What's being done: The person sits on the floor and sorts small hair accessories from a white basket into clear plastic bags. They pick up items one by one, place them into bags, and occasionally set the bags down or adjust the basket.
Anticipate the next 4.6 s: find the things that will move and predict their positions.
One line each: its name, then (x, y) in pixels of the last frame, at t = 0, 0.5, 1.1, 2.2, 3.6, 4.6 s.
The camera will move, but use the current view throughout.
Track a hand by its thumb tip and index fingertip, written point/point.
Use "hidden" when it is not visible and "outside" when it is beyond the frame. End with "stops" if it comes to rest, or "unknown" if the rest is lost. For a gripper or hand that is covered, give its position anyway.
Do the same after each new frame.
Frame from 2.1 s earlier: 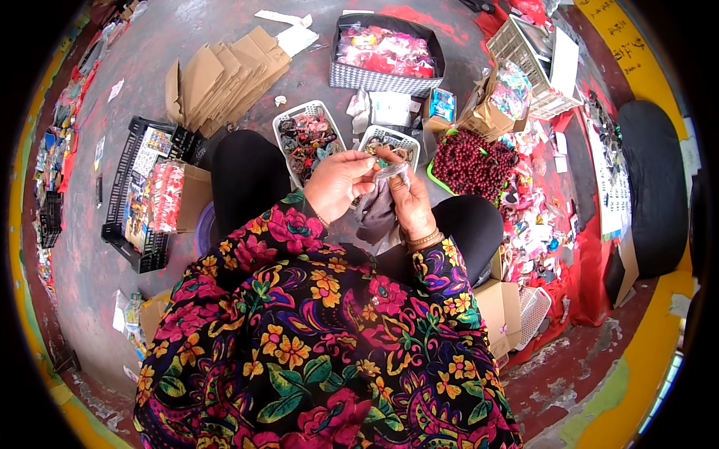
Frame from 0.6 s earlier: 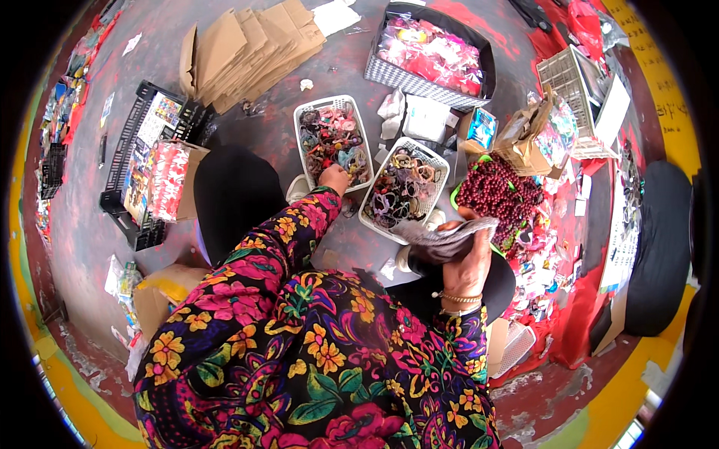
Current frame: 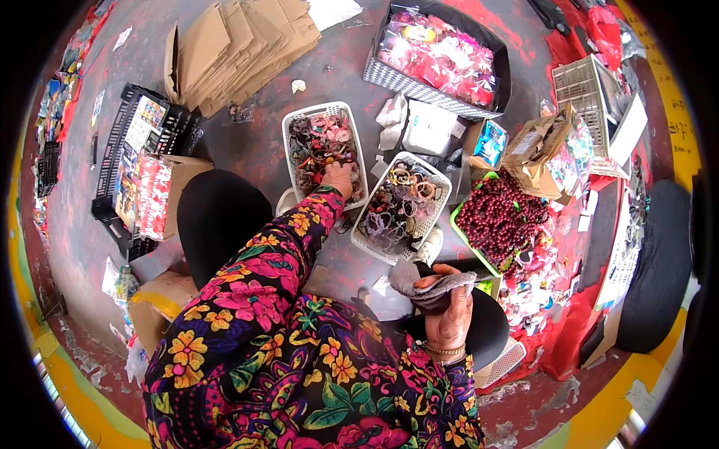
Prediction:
grey wiping cloth: (430, 287) (430, 286) (435, 275) (418, 295) (439, 298) (417, 308)
beige hair tie with yellow charm: hidden (330, 151) (320, 162) (417, 256) (429, 283) (428, 285)
purple hair tie with light blue bow: hidden hidden (323, 150) hidden (382, 308) hidden
left hand: (345, 183)/(347, 168) (322, 150)/(318, 145) (307, 135)/(322, 130) (398, 227)/(436, 232) (423, 281)/(432, 273) (422, 293)/(432, 285)
right hand: (466, 282)/(439, 268) (467, 272)/(444, 257) (465, 261)/(448, 246) (422, 288)/(425, 269) (451, 296)/(444, 262) (447, 286)/(429, 261)

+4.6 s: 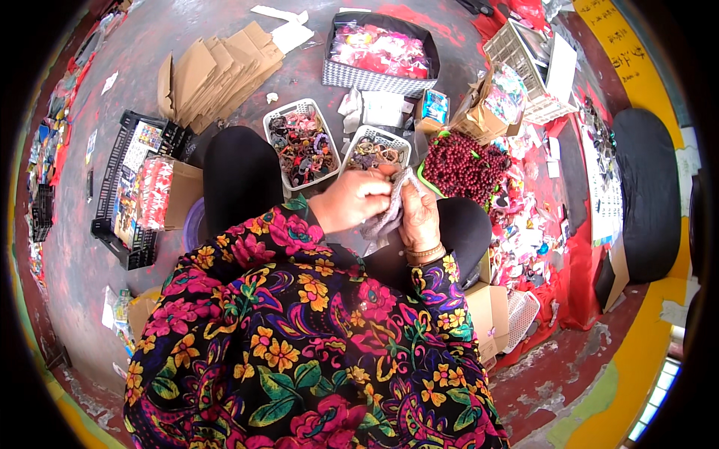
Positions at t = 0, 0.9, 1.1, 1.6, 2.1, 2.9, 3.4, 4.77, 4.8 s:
grey wiping cloth: (389, 213) (392, 211) (396, 209) (389, 211) (404, 198) (402, 205) (397, 209) (387, 220) (387, 220)
beige hair tie with yellow charm: (392, 189) (394, 184) (389, 173) (390, 190) (383, 171) (386, 192) (380, 188) (374, 215) (373, 213)
purple hair tie with light blue bow: hidden (355, 217) (351, 212) (349, 211) (348, 210) (340, 215) (340, 216) (331, 230) (332, 230)
left hand: (389, 198)/(397, 190) (386, 189)/(391, 184) (381, 180)/(388, 176) (387, 203)/(392, 198) (376, 168)/(385, 170) (387, 183)/(392, 167) (378, 187)/(380, 185) (371, 192)/(373, 197) (370, 190)/(372, 194)
right hand: (407, 180)/(387, 167) (409, 176)/(394, 170) (417, 173)/(402, 162) (400, 180)/(390, 176) (425, 173)/(410, 163) (402, 183)/(398, 178) (406, 181)/(401, 174) (384, 205)/(383, 207) (384, 206)/(384, 208)

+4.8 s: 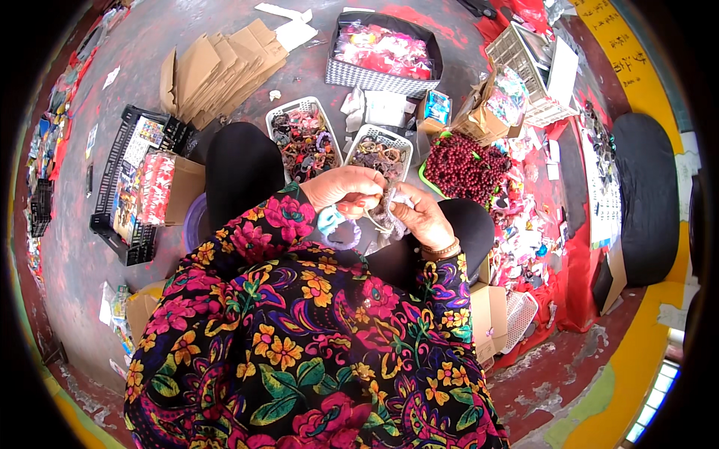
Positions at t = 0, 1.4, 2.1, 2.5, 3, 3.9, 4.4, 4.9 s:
grey wiping cloth: (391, 218) (384, 222) (393, 219) (411, 189) (399, 199) (380, 219) (380, 226) (397, 207)
beige hair tie with yellow charm: (377, 211) (359, 220) (356, 187) (365, 184) (375, 195) (373, 202) (366, 188) (387, 184)
purple hair tie with light blue bow: (337, 227) (323, 233) (319, 217) (333, 217) hidden hidden (337, 217) (341, 222)
left hand: (375, 187)/(377, 192) (365, 203)/(365, 207) (349, 166)/(351, 173) (363, 165)/(375, 175) (376, 194)/(374, 193) (376, 195)/(374, 201) (364, 168)/(369, 179) (373, 172)/(378, 187)
right hand: (388, 204)/(388, 206) (395, 205)/(387, 201) (389, 228)/(383, 218) (441, 173)/(419, 167) (415, 181)/(401, 171) (384, 199)/(380, 194) (381, 203)/(373, 196) (410, 176)/(399, 174)

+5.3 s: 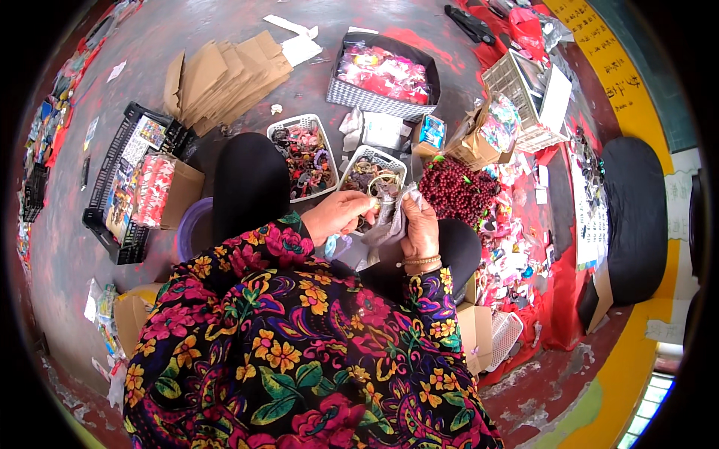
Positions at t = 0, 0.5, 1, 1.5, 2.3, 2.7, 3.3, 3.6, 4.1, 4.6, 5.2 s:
grey wiping cloth: (388, 230) (390, 226) (375, 235) (421, 220) (384, 234) (389, 232) (392, 225) (388, 226) (387, 230) (386, 234) (382, 238)
beige hair tie with yellow charm: (382, 190) (371, 193) (377, 205) (356, 187) hidden hidden hidden hidden hidden hidden hidden
purple hair tie with light blue bow: (336, 245) (336, 237) (343, 247) (327, 226) (359, 207) (395, 191) (369, 189) (367, 203) (369, 201) (375, 204) (368, 212)
left hand: (373, 202)/(373, 215) (364, 186)/(366, 206) (373, 198)/(373, 219) (351, 174)/(355, 193) (365, 136)/(393, 161) (385, 167)/(396, 173) (370, 192)/(372, 179) (372, 210)/(380, 193) (380, 212)/(383, 206) (376, 201)/(379, 198) (377, 199)/(381, 199)
right hand: (406, 195)/(397, 191) (401, 198)/(399, 188) (383, 205)/(383, 209) (452, 197)/(440, 190) (400, 199)/(388, 193) (408, 197)/(403, 191) (418, 196)/(408, 186) (397, 208)/(391, 195) (394, 205)/(392, 195) (414, 196)/(395, 191) (388, 211)/(385, 202)

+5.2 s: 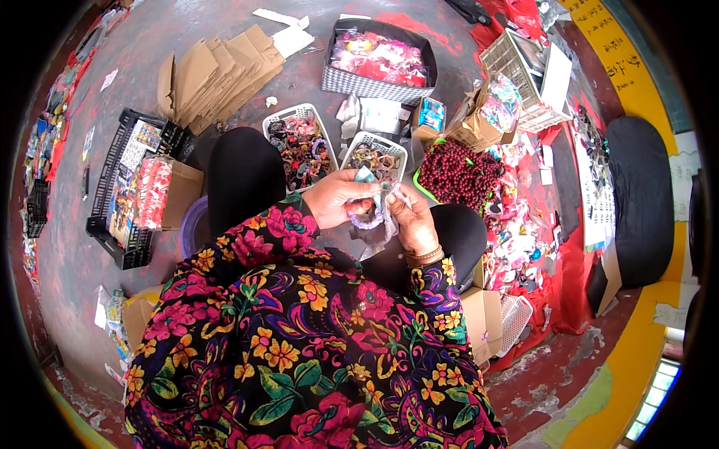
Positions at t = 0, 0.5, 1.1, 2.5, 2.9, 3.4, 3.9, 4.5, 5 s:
grey wiping cloth: (382, 226) (391, 216) (382, 221) (380, 227) (384, 218) (393, 223) (398, 210) (380, 222) (407, 218)
purple hair tie with light blue bow: (366, 200) (369, 180) (363, 217) (378, 193) (403, 203) (412, 202) (379, 179) (374, 202) (346, 182)
left hand: (374, 186)/(378, 186) (365, 174)/(371, 174) (369, 211)/(369, 215) (363, 193)/(382, 170) (371, 187)/(378, 185) (393, 217)/(395, 196) (372, 185)/(372, 182) (376, 208)/(373, 204) (345, 177)/(350, 184)
right hand: (387, 198)/(383, 188) (407, 187)/(398, 178) (376, 201)/(380, 199) (379, 202)/(379, 185) (405, 196)/(409, 187) (408, 194)/(410, 180) (428, 182)/(419, 170) (386, 199)/(388, 194) (452, 184)/(445, 183)

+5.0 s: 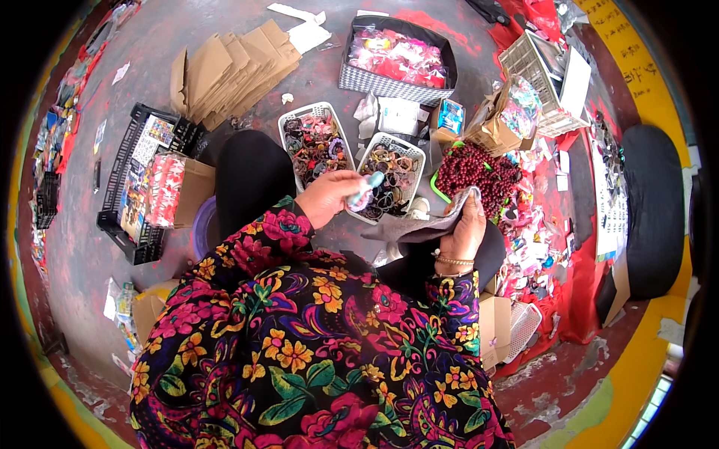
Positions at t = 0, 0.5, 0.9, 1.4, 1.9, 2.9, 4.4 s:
grey wiping cloth: (425, 226) (426, 227) (410, 223) (406, 225) (399, 222) (385, 218) (391, 213)
purple hair tie with light blue bow: (365, 190) (364, 173) (361, 178) (367, 175) (388, 152) stops
bunch of hair ties with purple coil band: (336, 147) (336, 147) (336, 147) (336, 147) (336, 147) (333, 152) (322, 208)
left hand: (364, 182)/(368, 189) (351, 159)/(352, 162) (350, 188)/(349, 183) (365, 177)/(363, 182) (350, 178)/(348, 180) (330, 167)/(328, 162) (335, 183)/(363, 193)
right hand: (472, 193)/(465, 192) (463, 202)/(455, 200) (433, 202)/(426, 203) (424, 209)/(416, 208) (422, 199)/(410, 203) (404, 195)/(395, 200) (412, 196)/(399, 180)

